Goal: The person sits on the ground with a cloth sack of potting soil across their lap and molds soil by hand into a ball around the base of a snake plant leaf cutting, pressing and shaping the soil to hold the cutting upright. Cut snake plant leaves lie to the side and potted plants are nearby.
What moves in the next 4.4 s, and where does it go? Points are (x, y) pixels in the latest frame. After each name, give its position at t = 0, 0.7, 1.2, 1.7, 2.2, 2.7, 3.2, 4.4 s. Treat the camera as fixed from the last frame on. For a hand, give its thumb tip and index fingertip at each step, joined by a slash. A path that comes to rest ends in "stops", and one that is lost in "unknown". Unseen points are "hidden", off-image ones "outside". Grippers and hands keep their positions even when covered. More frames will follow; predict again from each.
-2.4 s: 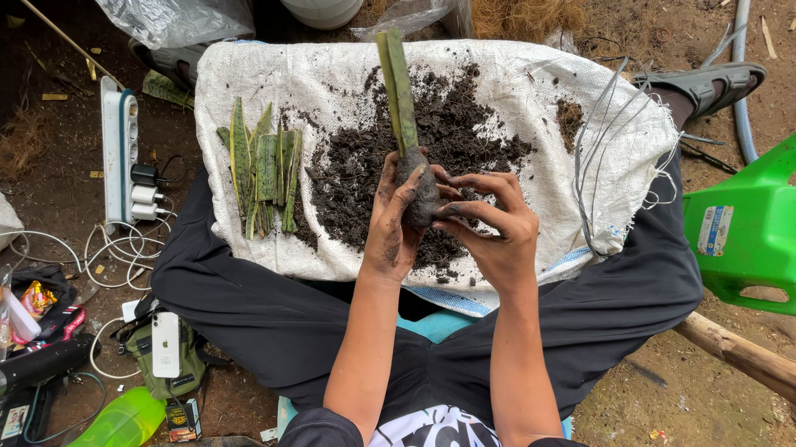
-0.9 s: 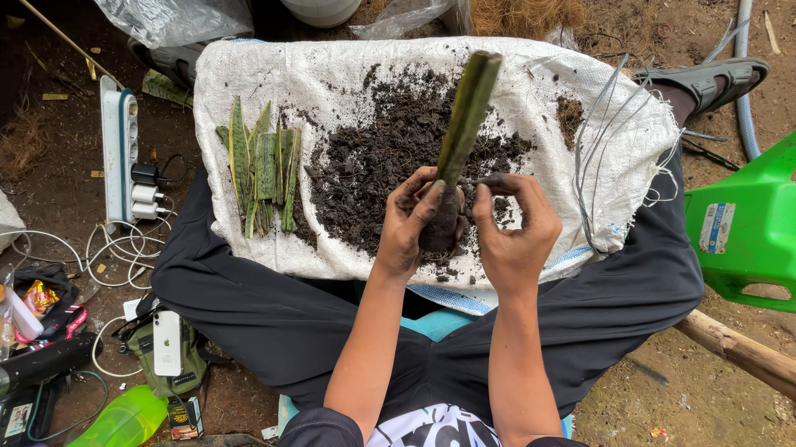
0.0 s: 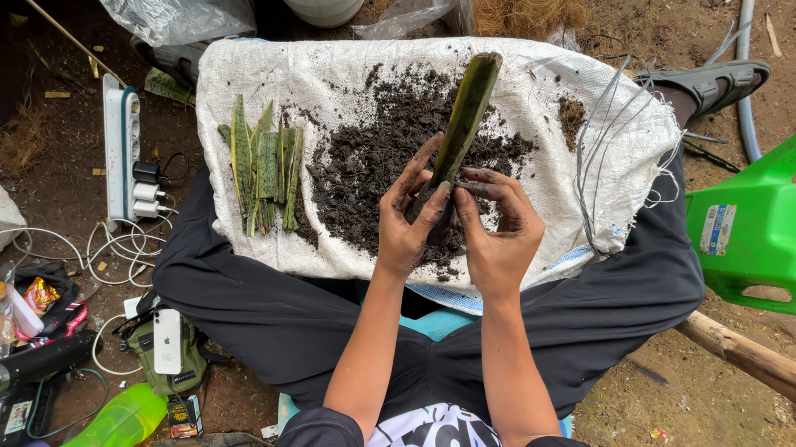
snake plant cutting with soil ball: (448, 168) (427, 168) (401, 147) (392, 144) (389, 143) (500, 195) (513, 171) (440, 210)
left hand: (444, 195)/(441, 158) (410, 189)/(446, 166) (393, 172)/(420, 154) (387, 166)/(412, 151) (378, 163)/(410, 155) (387, 214)/(396, 163) (374, 192)/(414, 147) (387, 187)/(430, 175)
right hand: (459, 193)/(465, 186) (526, 174)/(515, 181) (428, 245)/(442, 201) (439, 217)/(449, 206) (515, 174)/(533, 164) (468, 174)/(466, 186) (510, 170)/(484, 181) (404, 218)/(416, 225)

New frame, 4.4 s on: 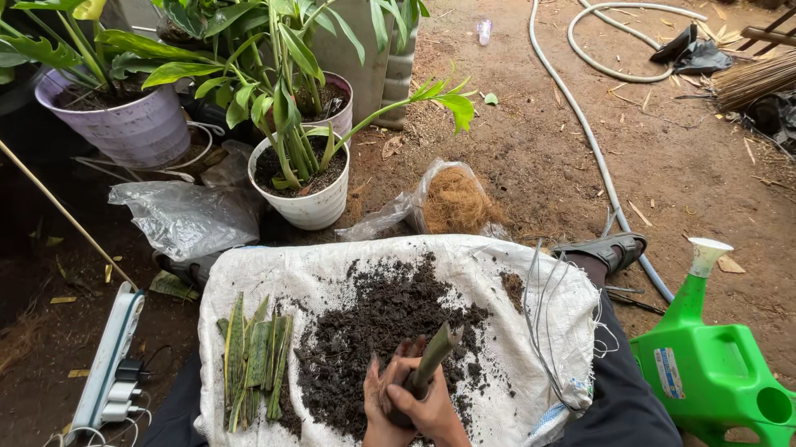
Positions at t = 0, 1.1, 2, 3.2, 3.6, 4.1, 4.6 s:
snake plant cutting with soil ball: (420, 376) (443, 373) (445, 350) (344, 328) (348, 326) (374, 329) (372, 329)
left hand: (368, 357)/(408, 341) (383, 351)/(410, 335) (386, 342)/(415, 337) (364, 345)/(363, 332) (366, 343)/(367, 329) (390, 338)/(391, 326) (391, 336)/(390, 326)
right hand: (386, 390)/(399, 395) (411, 369)/(424, 387) (431, 345)/(421, 345) (438, 372)/(446, 342) (441, 373)/(443, 350) (453, 324)/(447, 316) (457, 348)/(468, 328)

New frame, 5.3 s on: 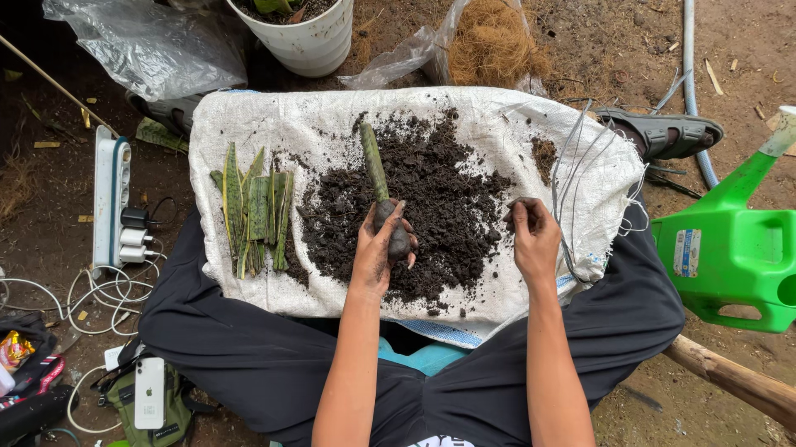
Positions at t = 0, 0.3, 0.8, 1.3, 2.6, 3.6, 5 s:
snake plant cutting with soil ball: (382, 197) (383, 197) (382, 198) (379, 197) (408, 197) (427, 207) (432, 207)
left hand: (402, 204)/(401, 195) (402, 204)/(401, 195) (401, 203)/(402, 193) (398, 202)/(399, 193) (401, 196)/(418, 182) (427, 213)/(438, 189) (453, 234)/(436, 209)
right hand: (512, 191)/(505, 199) (493, 187)/(490, 188) (484, 207)/(507, 208) (496, 213)/(507, 213) (423, 227)/(416, 200) (456, 205)/(428, 193) (439, 230)/(452, 224)

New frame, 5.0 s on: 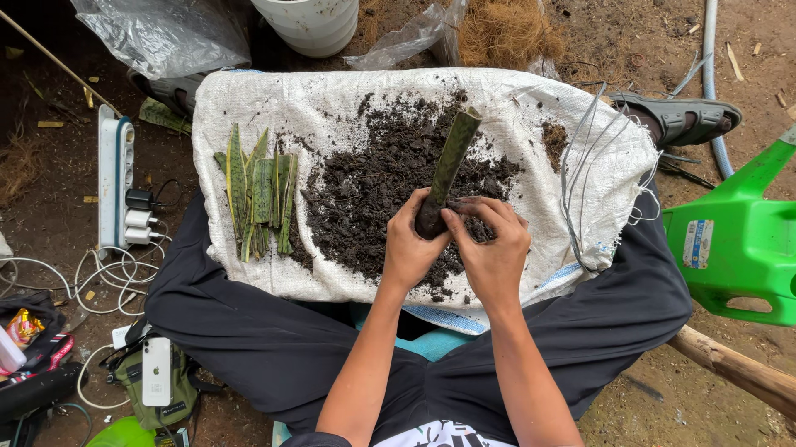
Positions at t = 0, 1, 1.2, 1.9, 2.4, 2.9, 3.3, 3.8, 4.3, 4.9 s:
snake plant cutting with soil ball: (438, 192) (433, 188) (435, 190) (428, 188) (425, 184) (424, 185) (430, 187) (410, 183) stops
left hand: (458, 221)/(442, 195) (456, 223)/(440, 196) (462, 222)/(445, 198) (452, 219)/(439, 193) (456, 216)/(437, 197) (452, 224)/(438, 194) (453, 222)/(438, 196) (421, 208)/(431, 192) (416, 204)/(427, 190) (417, 203)/(431, 188)
right hand: (444, 216)/(458, 211) (451, 215)/(458, 209) (462, 207)/(467, 205) (437, 220)/(450, 209) (471, 193)/(476, 186) (443, 217)/(451, 204) (454, 208)/(459, 199) (554, 163)/(571, 152) (430, 231)/(440, 204) (452, 212)/(457, 210)

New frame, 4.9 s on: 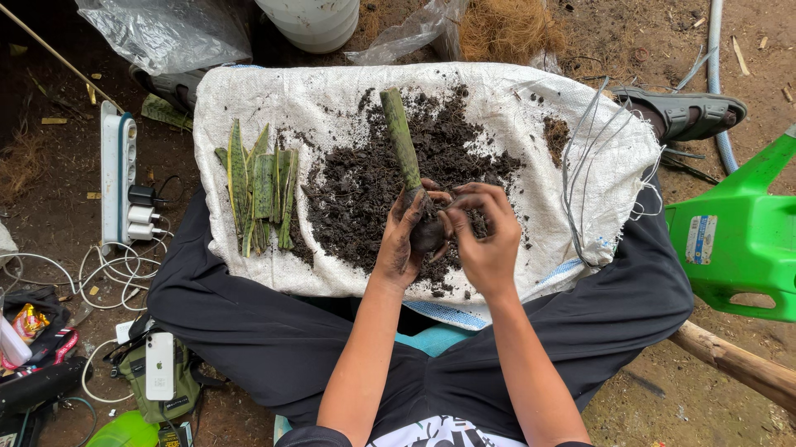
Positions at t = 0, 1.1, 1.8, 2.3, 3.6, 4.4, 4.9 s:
snake plant cutting with soil ball: (412, 181) (433, 189) (430, 189) (424, 187) (437, 197) (450, 194) (442, 202)
left hand: (418, 198)/(431, 184) (418, 208)/(457, 182) (417, 207)/(454, 178) (412, 205)/(451, 174) (444, 224)/(454, 183) (461, 242)/(454, 182) (435, 230)/(461, 182)
right hand: (452, 208)/(457, 206) (451, 213)/(455, 204) (446, 222)/(459, 212) (540, 163)/(538, 173) (483, 194)/(489, 182) (457, 215)/(467, 209) (527, 181)/(525, 185)

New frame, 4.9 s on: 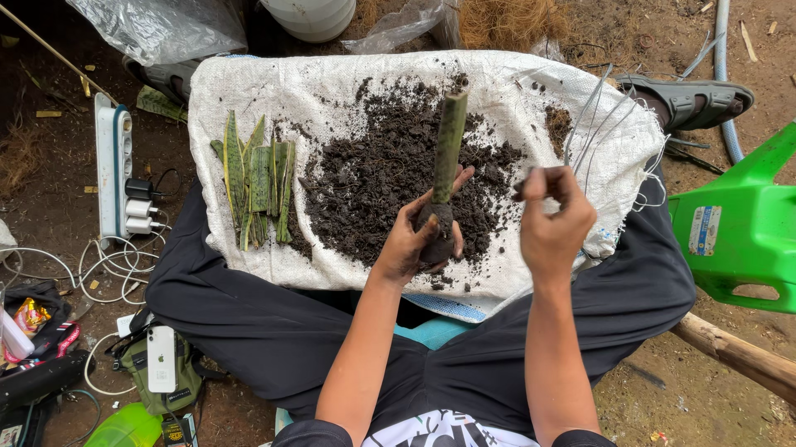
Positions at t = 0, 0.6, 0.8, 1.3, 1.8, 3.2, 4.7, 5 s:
snake plant cutting with soil ball: (442, 194) (427, 187) (431, 188) (431, 188) (426, 186) (422, 177) stops
left hand: (434, 222)/(461, 173) (417, 211)/(450, 164) (423, 206)/(451, 164) (419, 207)/(451, 165) (416, 203)/(446, 161) (415, 190)/(442, 163) (429, 188)/(446, 166) (425, 189)/(444, 166)
right hand: (528, 172)/(526, 177) (451, 212)/(453, 198) (450, 212)/(455, 200) (493, 180)/(497, 187) (449, 216)/(454, 204) (444, 213)/(451, 199) (447, 213)/(454, 205) (464, 204)/(465, 202)

